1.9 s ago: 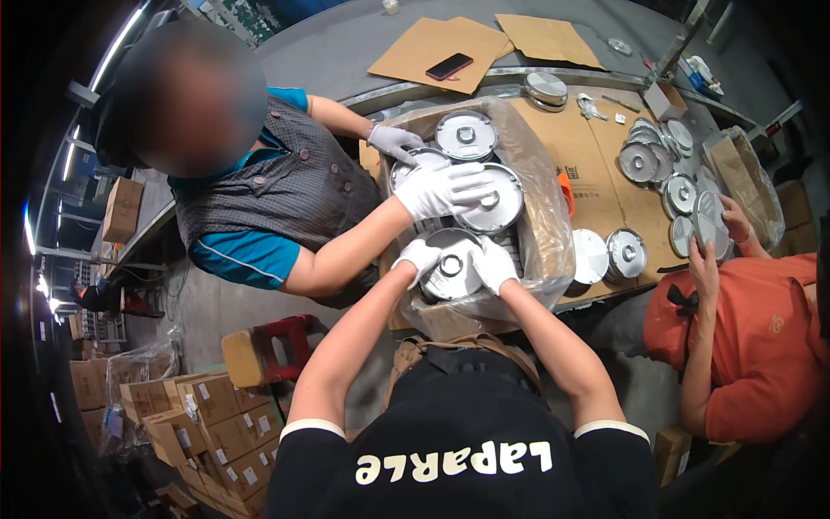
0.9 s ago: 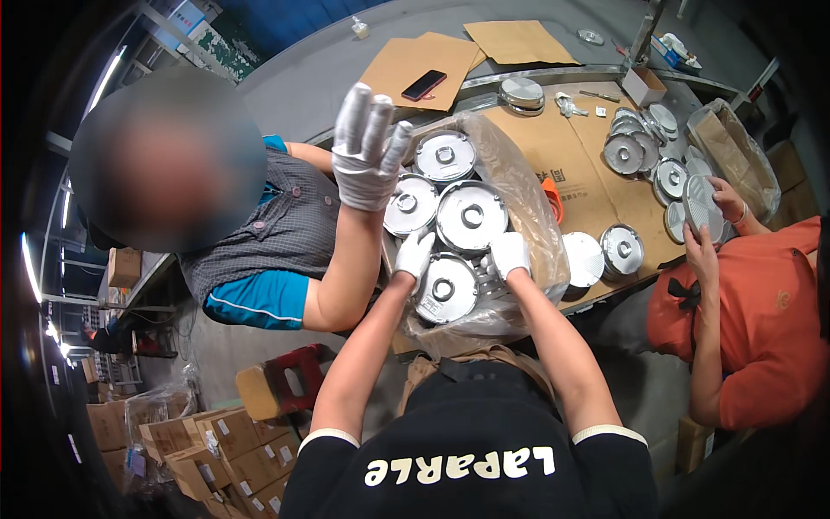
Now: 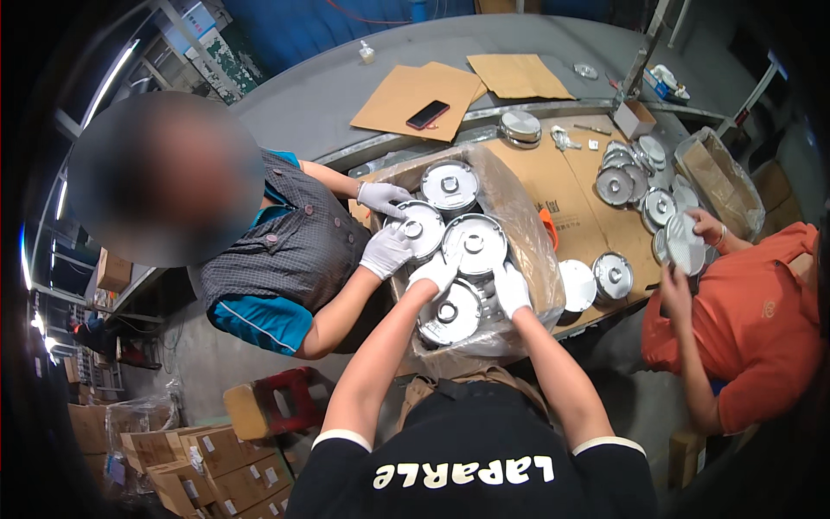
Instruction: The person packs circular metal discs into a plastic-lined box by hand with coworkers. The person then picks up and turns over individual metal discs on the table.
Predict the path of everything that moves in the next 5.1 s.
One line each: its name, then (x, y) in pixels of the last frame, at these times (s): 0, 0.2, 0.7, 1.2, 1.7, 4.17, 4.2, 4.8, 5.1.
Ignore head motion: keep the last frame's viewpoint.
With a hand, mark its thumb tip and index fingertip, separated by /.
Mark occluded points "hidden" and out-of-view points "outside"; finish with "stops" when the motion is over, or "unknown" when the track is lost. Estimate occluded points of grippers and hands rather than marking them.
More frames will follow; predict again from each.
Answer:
left hand: (462, 254)/(454, 244) (436, 294)/(428, 278) (413, 370)/(406, 363) (440, 383)/(433, 374) (444, 382)/(421, 381) (717, 420)/(711, 412) (717, 423)/(712, 415) (731, 465)/(728, 460) (737, 458)/(734, 455)
right hand: (496, 264)/(498, 270) (510, 314)/(518, 295) (502, 341)/(517, 314) (499, 338)/(514, 311) (534, 375)/(544, 356) (630, 482)/(624, 484) (625, 485)/(620, 487) (646, 494)/(643, 495) (650, 497)/(647, 496)

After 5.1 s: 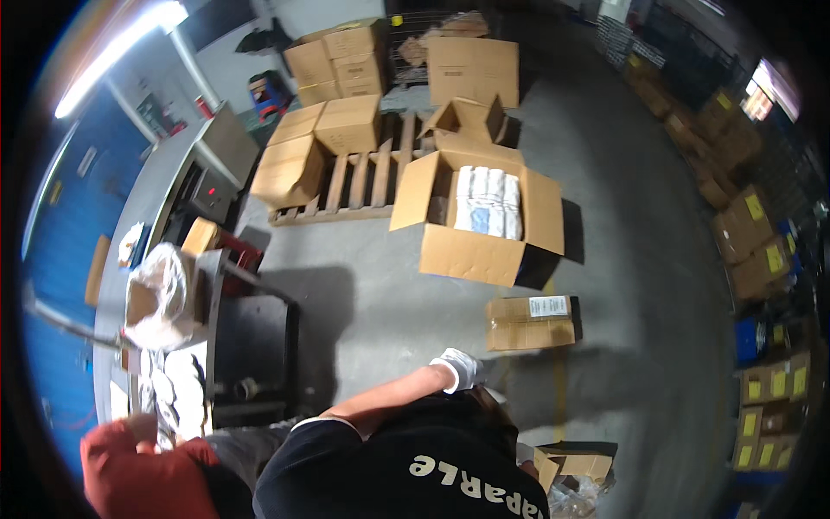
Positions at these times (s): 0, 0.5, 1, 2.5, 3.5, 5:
left hand: (481, 381)/(477, 377) (500, 340)/(496, 335) (560, 364)/(556, 357) (729, 438)/(732, 436) (713, 484)/(716, 476) (720, 495)/(717, 492)
right hand: (511, 449)/(509, 450) (509, 425)/(506, 429) (498, 460)/(493, 466) (739, 415)/(734, 412) (717, 498)/(710, 497) (714, 518)/(718, 510)

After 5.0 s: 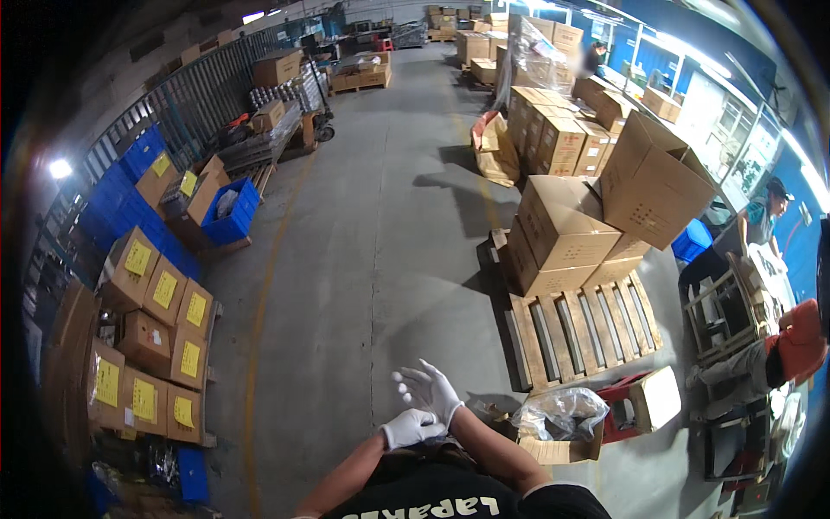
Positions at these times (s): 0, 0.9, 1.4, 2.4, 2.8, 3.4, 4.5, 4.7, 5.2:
left hand: (443, 429)/(441, 433) (324, 385)/(329, 390) (362, 346)/(368, 353) (364, 377)/(365, 385) (387, 385)/(386, 392) (451, 413)/(448, 414) (578, 476)/(570, 478) (603, 485)/(596, 489) (643, 473)/(639, 478)
right hand: (422, 360)/(400, 368) (451, 439)/(455, 446) (445, 447)/(448, 452) (448, 384)/(453, 386) (433, 366)/(434, 355) (491, 505)/(491, 494) outside outside outside

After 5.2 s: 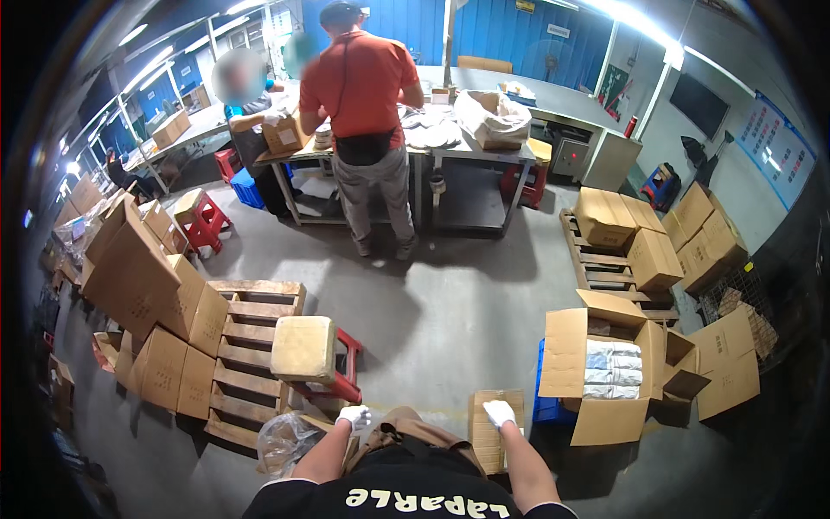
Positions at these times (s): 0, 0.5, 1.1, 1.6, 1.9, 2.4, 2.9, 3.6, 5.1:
empty cardboard box with plastic liner: (493, 121) (493, 121) (493, 121) (493, 121) (494, 117) (493, 126) (492, 124) (499, 121) (555, 148)
left hand: (364, 407)/(368, 413) (393, 357)/(386, 360) (466, 251)/(467, 256) (478, 167)/(472, 176) (479, 127)/(466, 136) (486, 135)/(470, 135) (487, 132)/(472, 134) (533, 135)/(512, 140) (574, 162)/(562, 172)
right hand: (483, 408)/(486, 412) (508, 379)/(511, 383) (544, 323)/(541, 329) (544, 204)/(542, 207) (530, 137)/(532, 141) (522, 133)/(522, 136) (523, 136)/(520, 140) (538, 131)/(533, 133) (545, 155)/(541, 163)

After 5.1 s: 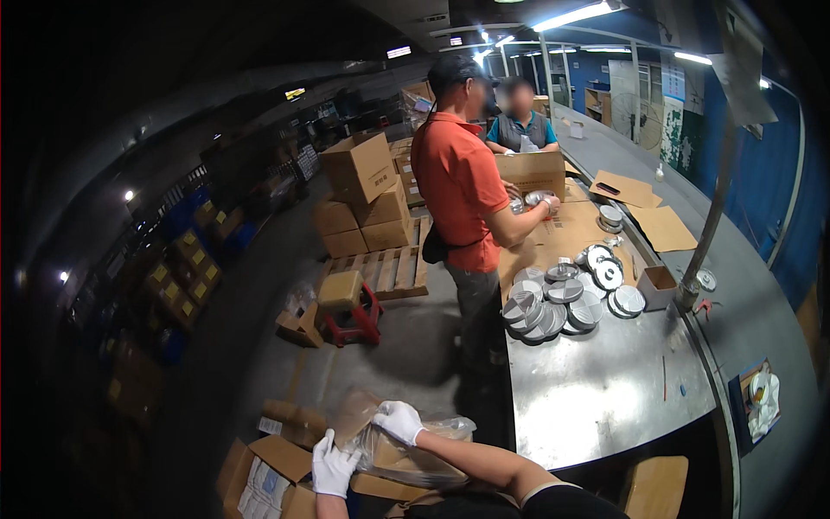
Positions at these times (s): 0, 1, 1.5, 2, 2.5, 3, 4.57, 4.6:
empty cardboard box with plastic liner: (405, 450) (327, 407) (323, 396) (392, 434) (398, 428) (437, 400) (542, 406) (542, 406)
left hand: (323, 440)/(331, 427) (190, 438)/(208, 423) (222, 456)/(235, 450) (307, 469)/(340, 464) (329, 448)/(354, 442) (386, 428)/(409, 423) (448, 408)/(448, 415) (451, 410)/(450, 415)
right hand: (374, 417)/(379, 418) (425, 370)/(415, 375) (407, 362)/(401, 364) (363, 437)/(368, 432) (378, 476)/(378, 466) (418, 485)/(411, 468) (607, 454)/(631, 433) (603, 456)/(626, 439)

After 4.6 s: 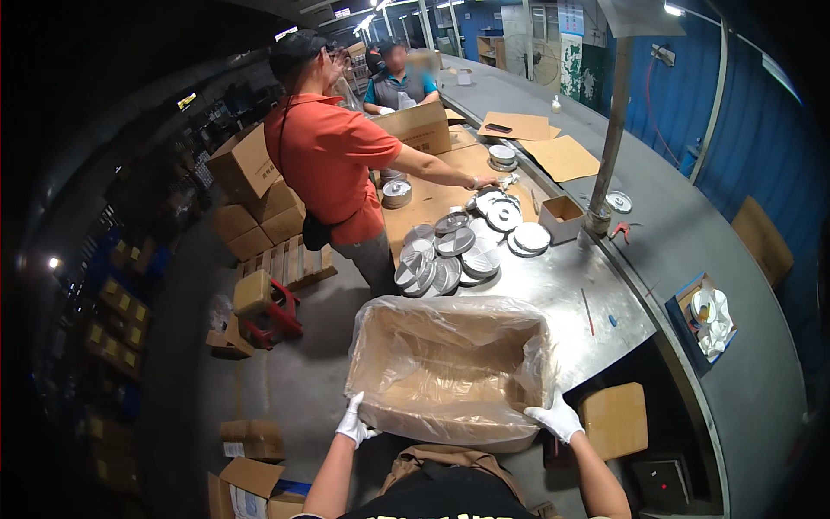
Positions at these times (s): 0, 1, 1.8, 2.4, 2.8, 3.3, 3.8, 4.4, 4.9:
empty cardboard box with plastic liner: (451, 370) (449, 366) (477, 345) (471, 357) (477, 349) (479, 342) (481, 341) (513, 307) (531, 301)
left hand: (360, 394)/(368, 397) (365, 408)/(370, 408) (398, 419)/(401, 421) (394, 418)/(396, 422) (395, 418)/(395, 423) (399, 413)/(391, 413) (402, 409)/(393, 407) (399, 374)/(393, 366) (419, 365)/(405, 358)
right hand: (529, 413)/(554, 387) (539, 399)/(550, 395) (550, 287)/(552, 278) (476, 294)/(463, 285) (533, 309)/(535, 263) (568, 356)/(575, 347) (574, 362)/(569, 362) (601, 357)/(593, 352) (610, 362)/(603, 361)

